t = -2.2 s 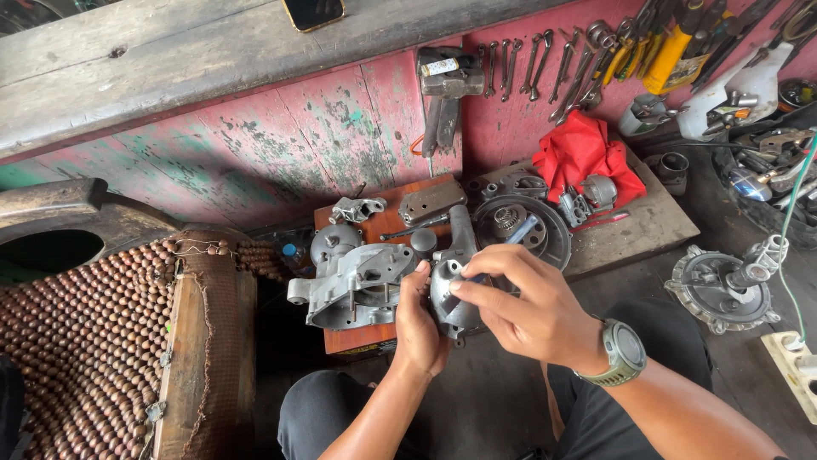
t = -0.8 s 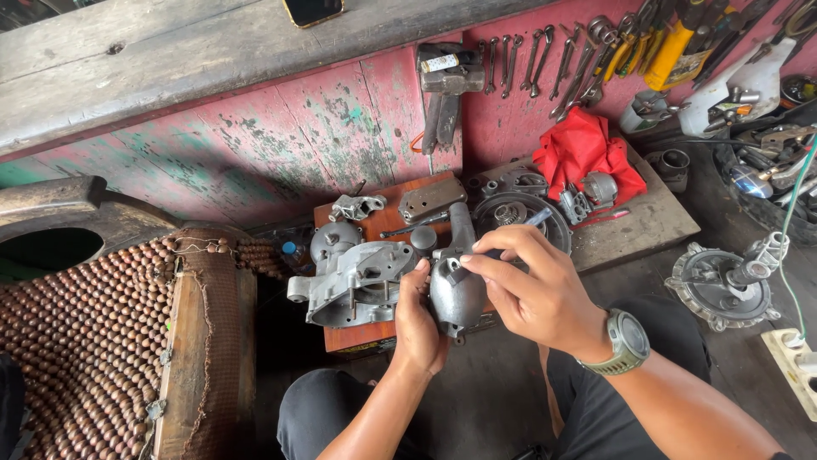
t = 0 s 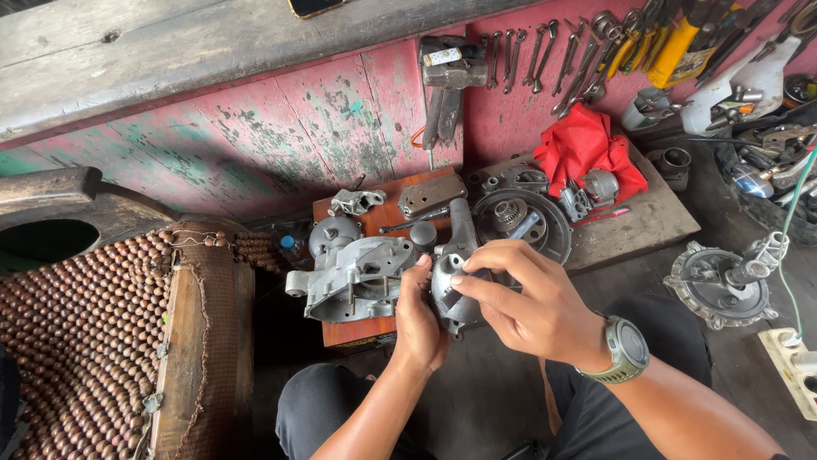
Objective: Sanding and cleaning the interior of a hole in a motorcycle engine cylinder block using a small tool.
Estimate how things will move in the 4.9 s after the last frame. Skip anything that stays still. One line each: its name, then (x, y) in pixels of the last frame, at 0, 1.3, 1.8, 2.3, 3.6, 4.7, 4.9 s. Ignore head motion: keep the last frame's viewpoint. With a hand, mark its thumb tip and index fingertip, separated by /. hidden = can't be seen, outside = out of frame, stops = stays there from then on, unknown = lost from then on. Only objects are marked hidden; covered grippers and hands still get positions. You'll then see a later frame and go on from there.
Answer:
domed silver metal engine part: (453, 287) (457, 284) (450, 278) (444, 274) (455, 278) stops
thin flat blue sanding tool: (495, 256) (496, 249) (491, 262) (468, 234) (480, 232) (476, 245) (482, 237)
left hand: (424, 252)/(462, 267) (427, 245)/(456, 265) (422, 239)/(457, 250) (409, 241)/(443, 241) (424, 246)/(464, 248) (418, 246)/(451, 254) (415, 247)/(447, 249)
right hand: (479, 280)/(451, 283) (489, 265)/(465, 248) (479, 262)/(467, 254) (459, 250)/(443, 251) (476, 237)/(455, 237) (470, 256)/(451, 256) (475, 246)/(453, 245)

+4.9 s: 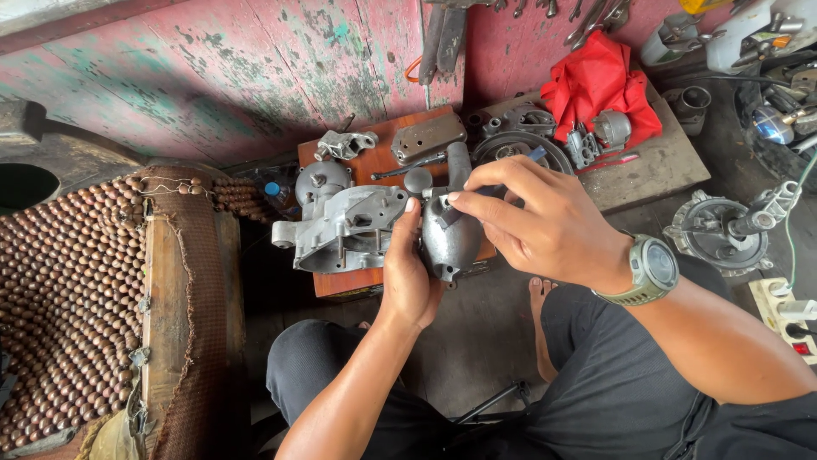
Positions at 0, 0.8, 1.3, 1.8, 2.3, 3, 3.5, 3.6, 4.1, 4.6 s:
right hand: (482, 201)/(457, 200) (479, 208)/(454, 206) (485, 200)/(457, 197) (480, 213)/(455, 209) (480, 211)/(454, 205) (481, 219)/(452, 219) (484, 207)/(454, 206) (483, 208)/(453, 205) (487, 201)/(454, 198) (482, 215)/(453, 215)

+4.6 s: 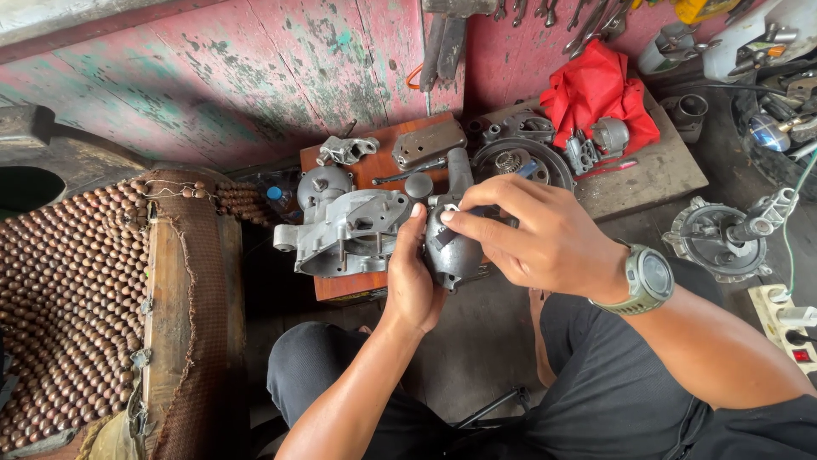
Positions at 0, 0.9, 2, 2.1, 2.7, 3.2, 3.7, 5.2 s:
domed silver metal engine part: (453, 245) (452, 244) (451, 244) (451, 244) (449, 245) (446, 244) (467, 230) (465, 235)
thin flat blue sanding tool: (485, 207) (492, 198) (486, 202) (495, 193) (494, 192) (483, 205) (506, 172) (516, 175)
left hand: (419, 205)/(457, 214) (415, 207)/(449, 214) (415, 204)/(448, 218) (416, 205)/(453, 212) (413, 206)/(451, 209) (411, 203)/(448, 214) (434, 189)/(473, 198) (433, 196)/(469, 204)
right hand: (482, 218)/(453, 217) (483, 206)/(455, 204) (481, 212)/(455, 209) (488, 203)/(458, 200) (487, 203)/(458, 203) (474, 224)/(453, 220) (489, 199)/(469, 187) (490, 205)/(475, 195)

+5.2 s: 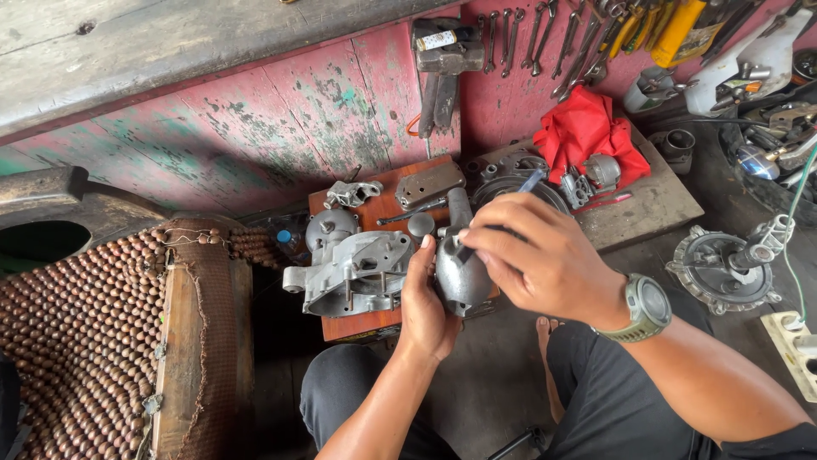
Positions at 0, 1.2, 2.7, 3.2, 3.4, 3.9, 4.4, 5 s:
thin flat blue sanding tool: (500, 217) (499, 218) (480, 236) (484, 226) (484, 227) (482, 234) (487, 231) (488, 232)
left hand: (429, 237)/(464, 243) (429, 238)/(460, 241) (422, 227)/(460, 249) (416, 232)/(455, 254) stops
right hand: (479, 245)/(465, 236) (480, 247)/(461, 239) (472, 258)/(448, 259) (469, 255)/(450, 257) (469, 257)/(452, 260) (467, 267)/(450, 269) (470, 261)/(456, 266) (471, 262)/(456, 266)

